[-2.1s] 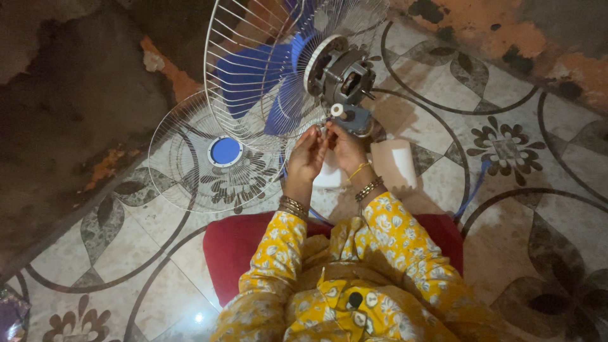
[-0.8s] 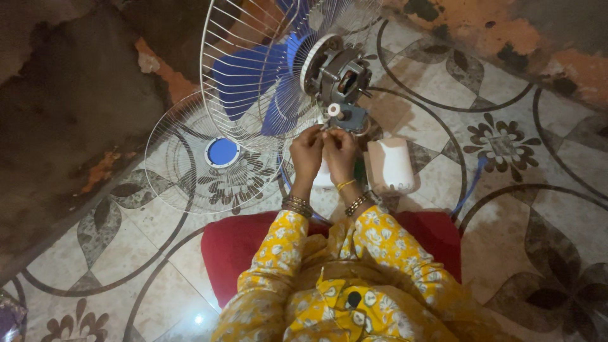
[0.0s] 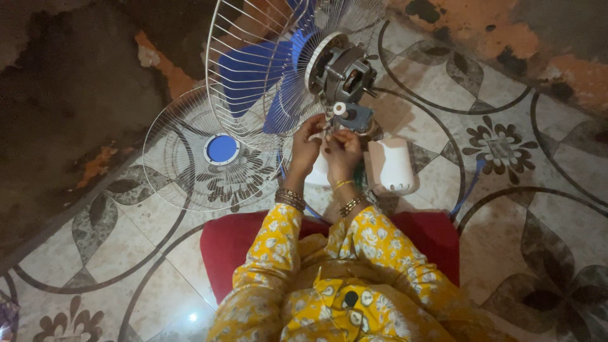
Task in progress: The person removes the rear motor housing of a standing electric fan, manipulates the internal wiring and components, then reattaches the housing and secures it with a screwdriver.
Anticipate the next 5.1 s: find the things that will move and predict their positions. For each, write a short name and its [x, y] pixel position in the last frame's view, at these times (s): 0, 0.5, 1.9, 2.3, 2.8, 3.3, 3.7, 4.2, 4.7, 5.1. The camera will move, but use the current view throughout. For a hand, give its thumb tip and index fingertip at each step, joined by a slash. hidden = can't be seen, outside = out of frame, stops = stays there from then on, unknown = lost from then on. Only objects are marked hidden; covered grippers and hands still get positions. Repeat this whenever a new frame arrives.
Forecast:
electric fan with blue blades and exposed motor: [321, 65] [321, 65] [320, 66] [322, 59] [328, 56] [327, 61] [327, 60] [326, 62] [329, 59] [332, 56]
left hand: [320, 141]/[323, 115] [325, 139]/[329, 117] [327, 138]/[330, 122] [332, 137]/[334, 122] [332, 124]/[335, 123] [338, 121]/[340, 124] [338, 125]/[338, 128] [333, 120]/[333, 122] [332, 121]/[333, 121] [328, 124]/[329, 124]
right hand: [328, 136]/[338, 133] [333, 139]/[345, 133] [336, 135]/[348, 133] [337, 136]/[341, 132] [342, 134]/[337, 135] [346, 133]/[340, 136] [346, 134]/[340, 134] [344, 131]/[337, 137] [345, 135]/[337, 137] [338, 137]/[341, 132]

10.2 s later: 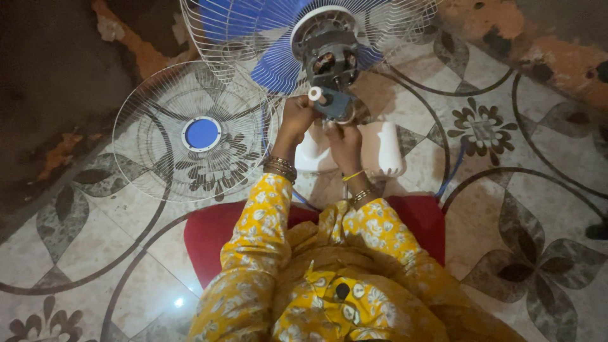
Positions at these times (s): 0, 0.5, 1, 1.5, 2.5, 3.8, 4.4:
grey gearbox with white knob: [333, 103] [333, 105] [346, 98] [338, 101] stops
left hand: [320, 110]/[324, 105] [318, 113]/[319, 112] [296, 143]/[297, 143] [310, 115]/[309, 105] [310, 118]/[311, 111] [319, 109]/[321, 107] [319, 107]/[324, 109]
right hand: [332, 123]/[329, 122] [324, 150]/[326, 146] [297, 182]/[301, 182] [320, 131]/[323, 125] [319, 129]/[321, 120] [338, 133]/[337, 127] [337, 136]/[338, 131]

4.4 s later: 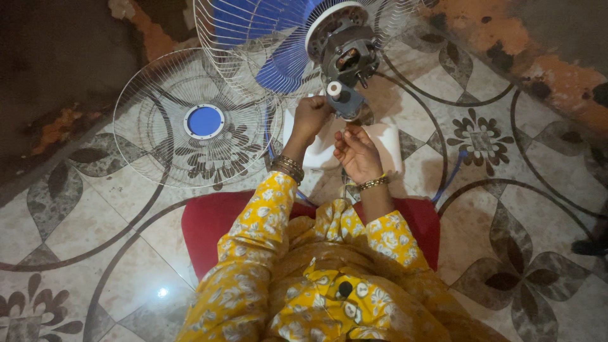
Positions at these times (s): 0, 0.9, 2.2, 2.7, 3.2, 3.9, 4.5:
right hand: [349, 135]/[349, 130] [352, 139]/[351, 135] [373, 151]/[371, 148] [341, 128]/[345, 123] [339, 128]/[344, 126] [338, 119]/[341, 120] [345, 115]/[339, 118]

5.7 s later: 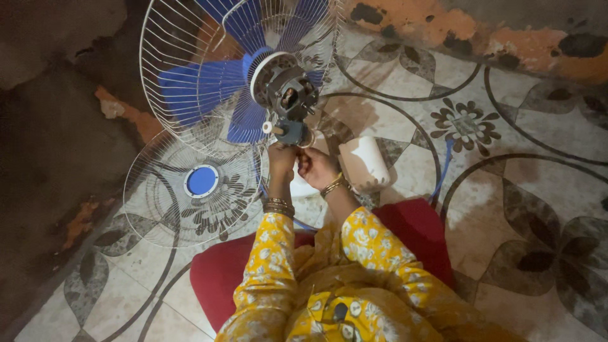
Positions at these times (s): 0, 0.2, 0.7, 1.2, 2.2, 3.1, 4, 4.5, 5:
electric fan with blue blades and exposed motor: [274, 78] [271, 77] [272, 79] [272, 97] [272, 97] [272, 97] [272, 97] [272, 97] [272, 89]
left hand: [298, 148]/[301, 143] [295, 146]/[296, 143] [295, 142]/[294, 144] [309, 208]/[306, 212] [328, 229]/[326, 225] [298, 182]/[297, 180] [295, 144]/[299, 144] [293, 144]/[293, 142] [293, 140]/[295, 138]
right hand: [306, 145]/[302, 149] [303, 145]/[303, 153] [315, 154]/[317, 152] [327, 206]/[330, 209] [330, 229]/[331, 227] [305, 187]/[303, 177] [304, 151]/[307, 149] stops

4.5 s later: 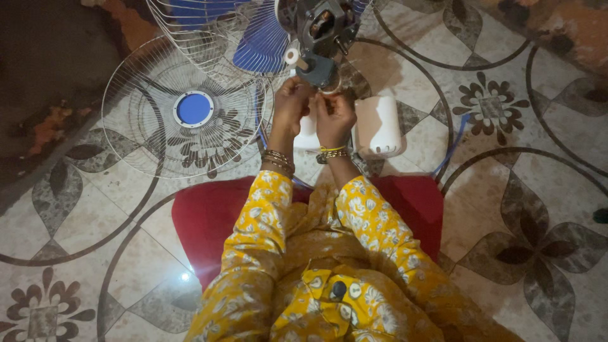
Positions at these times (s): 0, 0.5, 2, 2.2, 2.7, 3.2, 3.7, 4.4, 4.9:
electric fan with blue blades and exposed motor: [303, 15] [302, 10] [306, 5] [305, 2] [306, 4] [308, 4] outside [309, 2] [309, 2]
left hand: [308, 89]/[309, 86] [310, 84]/[313, 82] [312, 79]/[315, 74] [312, 78]/[313, 75] [321, 75]/[315, 72] [324, 75]/[318, 72] [317, 78]/[318, 74] [303, 120]/[315, 119] [312, 103]/[307, 96]
right hand: [318, 96]/[323, 97] [320, 99]/[323, 97] [327, 90]/[321, 94] [324, 98]/[319, 96] [327, 99]/[328, 93] [332, 94]/[327, 97] [327, 90]/[323, 94] [312, 133]/[310, 122] [322, 122]/[328, 121]

